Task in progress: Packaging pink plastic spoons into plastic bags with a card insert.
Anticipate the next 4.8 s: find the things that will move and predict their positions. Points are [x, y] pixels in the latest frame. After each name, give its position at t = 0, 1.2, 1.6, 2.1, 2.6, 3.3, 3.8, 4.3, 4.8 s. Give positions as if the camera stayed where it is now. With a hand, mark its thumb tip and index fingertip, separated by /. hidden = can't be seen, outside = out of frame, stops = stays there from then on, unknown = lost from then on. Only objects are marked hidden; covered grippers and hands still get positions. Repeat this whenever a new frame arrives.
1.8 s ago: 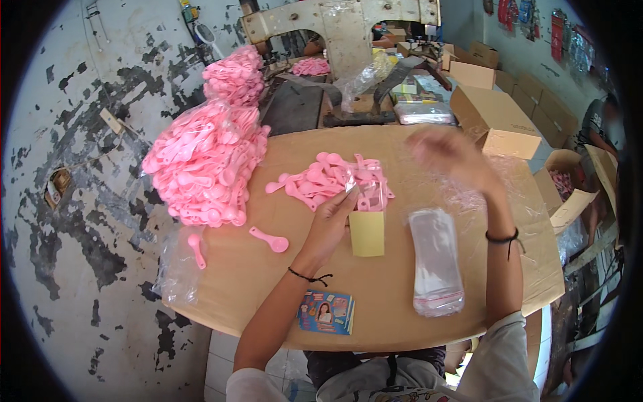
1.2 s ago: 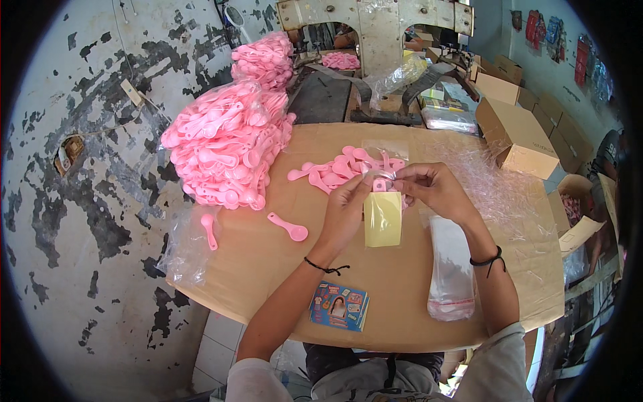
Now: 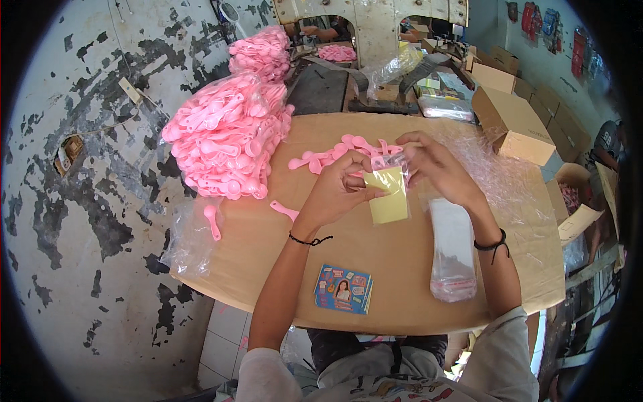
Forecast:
clear plastic bag: [452, 248] [452, 248] [451, 245] [395, 189] [305, 148] [288, 148] [293, 151] [330, 147] [323, 152]
blue printed card with yellow back: [343, 288] [343, 288] [343, 288] [343, 288] [342, 284] [364, 148] [367, 152] [358, 160] [319, 154]
left hand: [378, 190]/[373, 170] [428, 278]/[449, 262] [432, 280]/[446, 266] [398, 170]/[414, 168] [330, 140]/[337, 134] [329, 140]/[332, 135] [333, 141]/[337, 137] [376, 162]/[371, 143] [338, 146]/[341, 111]
right hand: [411, 150]/[405, 149] [470, 255]/[477, 256] [476, 253]/[477, 256] [414, 182]/[414, 186] [354, 271]/[357, 262] [377, 155]/[375, 157] [378, 157]/[378, 158] [373, 165]/[370, 168] [351, 151]/[352, 156]

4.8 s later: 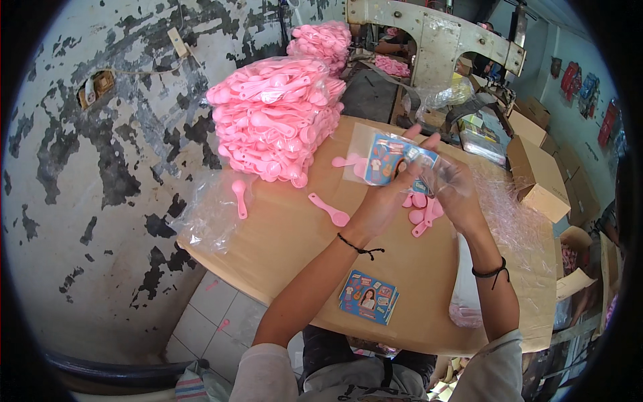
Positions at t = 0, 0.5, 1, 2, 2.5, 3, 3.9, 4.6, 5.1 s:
clear plastic bag: [394, 161] [323, 133] [346, 137] [373, 162] [375, 164] [381, 164] [435, 213] [421, 225] [404, 236]
blue printed card with yellow back: [398, 162] [300, 135] [328, 137] [370, 161] [375, 162] [381, 162] hidden [429, 233] [405, 244]
pink plastic spoon: [331, 211] [331, 211] [435, 164] [484, 172] [483, 171] [453, 159] [441, 214] hidden hidden
left hand: [416, 160]/[419, 127] [330, 127]/[329, 105] [352, 130]/[347, 106] [390, 156]/[383, 142] [391, 157]/[383, 143] [385, 156]/[384, 142] [441, 223]/[441, 193] [417, 185]/[422, 184] [419, 200]/[423, 200]
right hand: [418, 167]/[413, 171] [345, 197]/[346, 195] [419, 171]/[415, 168] [460, 159]/[455, 159] [471, 149]/[462, 158] [468, 148]/[449, 154] [451, 178]/[450, 178] [435, 185]/[433, 171] [431, 196]/[429, 193]

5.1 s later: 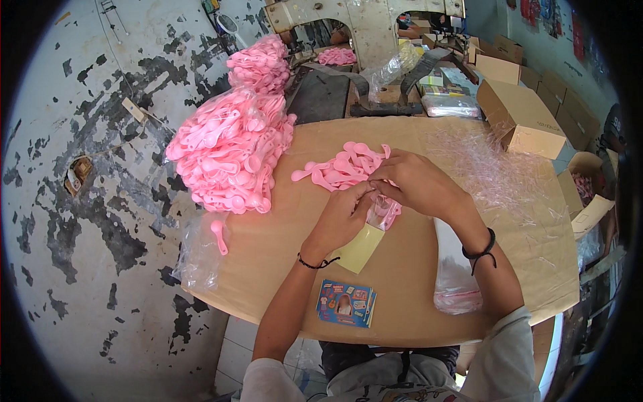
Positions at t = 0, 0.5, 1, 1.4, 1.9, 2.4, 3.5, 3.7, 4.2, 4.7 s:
clear plastic bag: [366, 235] [381, 216] [383, 213] [378, 205] [378, 205] [373, 210] hidden hidden hidden hidden
blue printed card with yellow back: [359, 247] [380, 229] [383, 223] [378, 215] [379, 210] [374, 215] hidden hidden hidden hidden
pink plastic spoon: hidden hidden [378, 195] [371, 184] hidden hidden hidden hidden hidden hidden
clear plastic bag: hidden hidden hidden hidden hidden [458, 256] [458, 256] [458, 256] [458, 257] [384, 184]
left hand: [373, 193]/[379, 191] [371, 181]/[381, 176] [370, 183]/[378, 180] [359, 172]/[371, 170] [357, 172]/[366, 167] [348, 179]/[359, 181] [439, 276]/[457, 250] [434, 286]/[454, 259] [437, 287]/[455, 261] [386, 177]/[396, 160]
right hand: [382, 187]/[380, 183] [399, 150]/[402, 148] [480, 109]/[482, 93] [377, 191]/[373, 182] [386, 173]/[377, 168] [400, 180]/[387, 182] [579, 329]/[581, 320] [479, 269]/[486, 258] [491, 252]/[489, 251] [411, 175]/[412, 172]

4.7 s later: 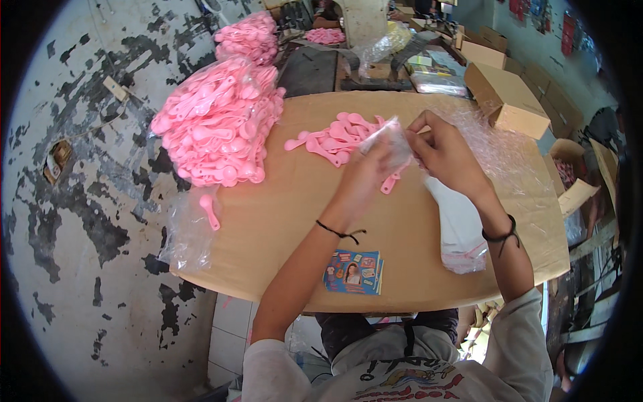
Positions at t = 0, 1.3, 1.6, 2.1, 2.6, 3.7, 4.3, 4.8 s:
clear plastic bag: [387, 147] [302, 129] [299, 133] [307, 131] [341, 137] [341, 138] [332, 136] [409, 130]
blue printed card with yellow back: [354, 272] [352, 268] [387, 152] [376, 143] [361, 144] [329, 139] [315, 137] [402, 127]
pink plastic spoon: hidden hidden hidden hidden hidden [390, 182] [385, 132] [405, 131]
left hand: [391, 138]/[397, 125] [330, 124]/[332, 124] [323, 120]/[327, 120] [337, 120]/[346, 117] [377, 137]/[373, 122] [362, 141]/[354, 115] [336, 131]/[327, 106] [347, 126]/[357, 116]
right hand: [414, 137]/[415, 136] [361, 248]/[365, 240] [401, 157]/[399, 160] [391, 141]/[390, 139] [380, 148]/[374, 145] [386, 179]/[390, 174] [416, 122]/[413, 133] [434, 106]/[432, 112]

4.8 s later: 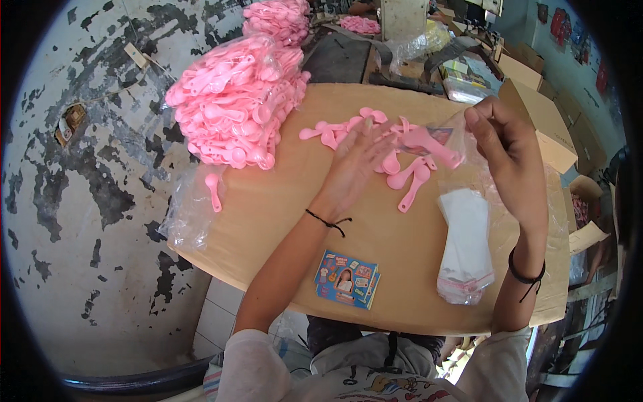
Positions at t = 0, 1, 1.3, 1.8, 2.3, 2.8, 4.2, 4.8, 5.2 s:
clear plastic bag: [434, 143] [396, 190] [387, 197] [396, 181] [397, 173] [398, 177] [396, 172] [397, 184] [403, 171]
blue printed card with yellow back: [427, 139] [391, 201] [380, 209] [393, 196] [395, 185] [398, 184] [395, 179] [397, 189] [402, 174]
pink plastic spoon: [430, 144] hidden hidden hidden hidden [390, 148] hidden hidden hidden
left hand: [367, 125]/[381, 115] [399, 152]/[408, 145] [394, 165]/[398, 158] [390, 145]/[398, 141] [384, 148]/[394, 145] [381, 132]/[394, 135] [384, 139]/[392, 137] [378, 151]/[391, 152] [395, 163]/[388, 145]
right hand: [466, 123]/[462, 128] [416, 144]/[408, 128] [408, 155]/[407, 149] [495, 118]/[482, 118] [437, 146]/[428, 133] [401, 151]/[394, 143] [412, 148]/[401, 143] [434, 165]/[415, 160] [435, 144]/[422, 136]

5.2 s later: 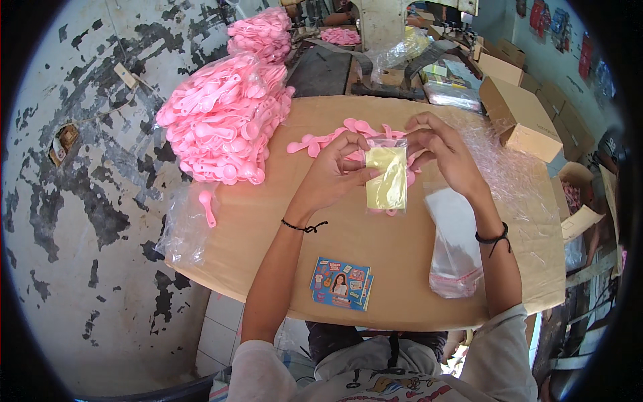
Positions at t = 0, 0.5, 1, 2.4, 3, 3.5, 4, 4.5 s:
clear plastic bag: [386, 176] [488, 355] hidden hidden hidden hidden hidden hidden
blue printed card with yellow back: [386, 179] [487, 361] hidden hidden hidden hidden hidden hidden
clear plastic bag: [454, 242] [454, 242] [454, 242] [311, 141] [307, 138] [310, 138] [330, 121] [355, 149]
blue printed card with yellow back: [341, 282] [341, 282] [341, 282] [341, 282] [352, 230] [386, 140] [382, 162] [362, 159]
left hand: [378, 168]/[370, 152] [412, 212]/[420, 201] [424, 268]/[443, 251] [321, 126]/[341, 124] [352, 135]/[353, 128] [345, 131]/[348, 125] [372, 148]/[377, 145] [370, 144]/[374, 121]
right hand: [415, 148]/[402, 141] [492, 338]/[492, 333] [502, 262]/[505, 251] [362, 230]/[368, 206] [377, 230]/[381, 226] [404, 149]/[405, 153] [395, 165]/[393, 167] [385, 160]/[380, 161]

